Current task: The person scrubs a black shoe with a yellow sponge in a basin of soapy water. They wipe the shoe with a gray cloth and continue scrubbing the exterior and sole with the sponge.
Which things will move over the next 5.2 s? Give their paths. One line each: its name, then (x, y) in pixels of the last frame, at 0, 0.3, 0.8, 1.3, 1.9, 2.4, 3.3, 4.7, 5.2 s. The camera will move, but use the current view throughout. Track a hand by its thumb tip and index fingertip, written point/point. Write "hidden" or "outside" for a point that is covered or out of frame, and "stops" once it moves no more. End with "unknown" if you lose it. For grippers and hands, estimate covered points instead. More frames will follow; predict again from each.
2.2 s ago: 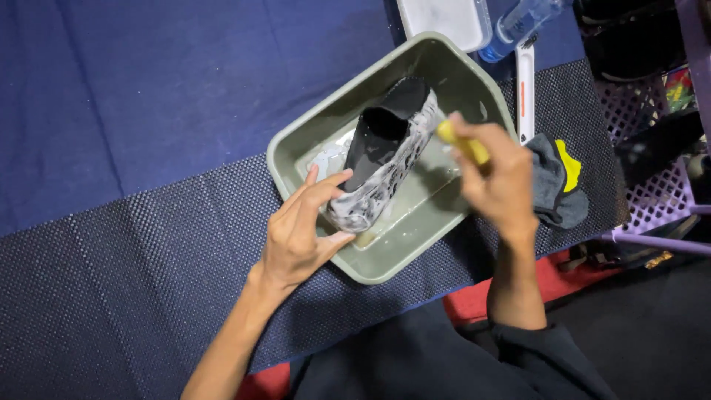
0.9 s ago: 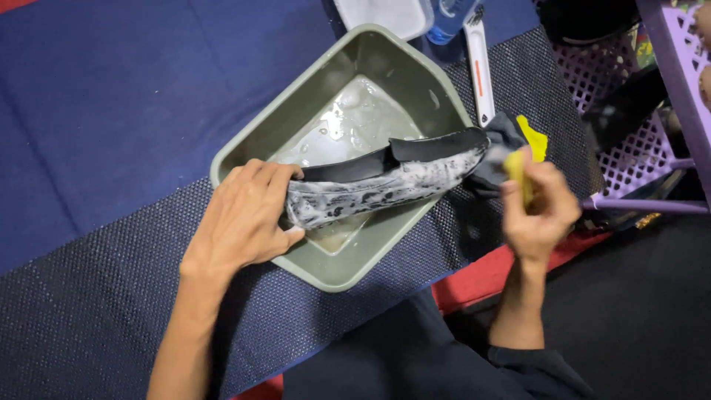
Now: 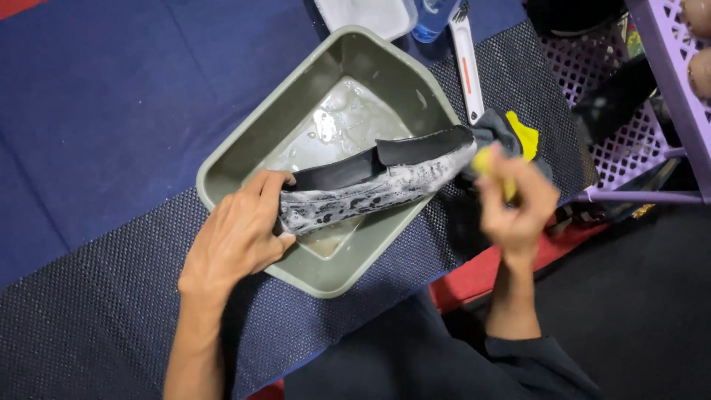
yellow-handled scrub brush: (497, 173) (511, 161) (503, 164) (485, 180) (474, 189) (462, 195) (471, 189) (499, 155) (506, 135)
left hand: (288, 238)/(288, 184) (289, 240)/(288, 187) (292, 241)/(287, 186) (293, 246)/(286, 193) stops
right hand: (475, 173)/(478, 176) (489, 162)/(495, 151) (483, 166)/(489, 151) (473, 176)/(475, 160) (467, 184)/(463, 165) (460, 190)/(449, 173) (470, 182)/(469, 192) (487, 164)/(500, 148) (498, 134)/(500, 120)

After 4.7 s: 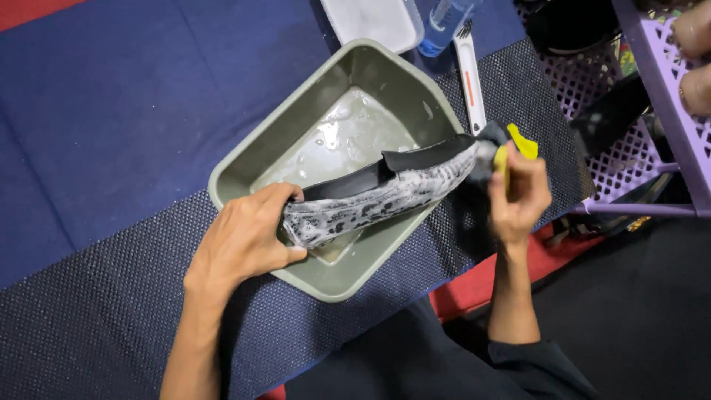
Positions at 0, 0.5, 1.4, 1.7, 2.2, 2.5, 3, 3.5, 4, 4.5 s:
yellow-handled scrub brush: (503, 166) (511, 146) (500, 135) (511, 146) (516, 161) (496, 173) (493, 168) (490, 158) (472, 148) (465, 150)
right hand: (492, 174)/(504, 159) (503, 145)/(504, 132) (493, 135)/(498, 137) (497, 156)/(487, 152) (491, 174)/(468, 164) (465, 220)/(448, 181) (467, 174)/(433, 171) (441, 172)/(428, 165) (431, 164)/(414, 156) (426, 163)/(414, 165)

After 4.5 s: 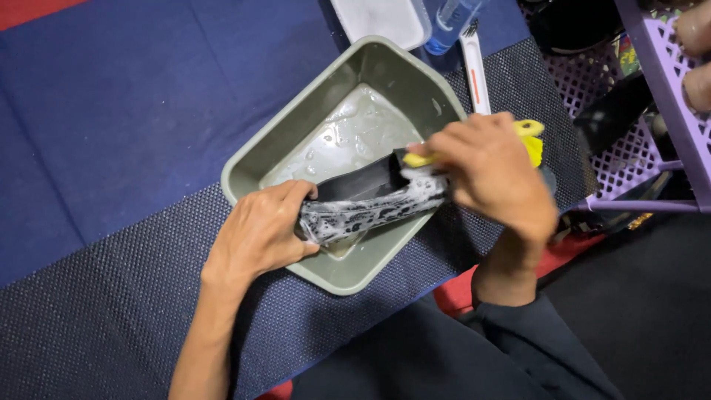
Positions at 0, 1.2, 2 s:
yellow-handled scrub brush: (472, 144) (530, 169) (522, 151)
left hand: (311, 245)/(307, 194) (323, 252)/(305, 202) (325, 252)/(312, 202)
right hand: (433, 158)/(421, 160) (490, 229)/(481, 191) (504, 180)/(492, 161)

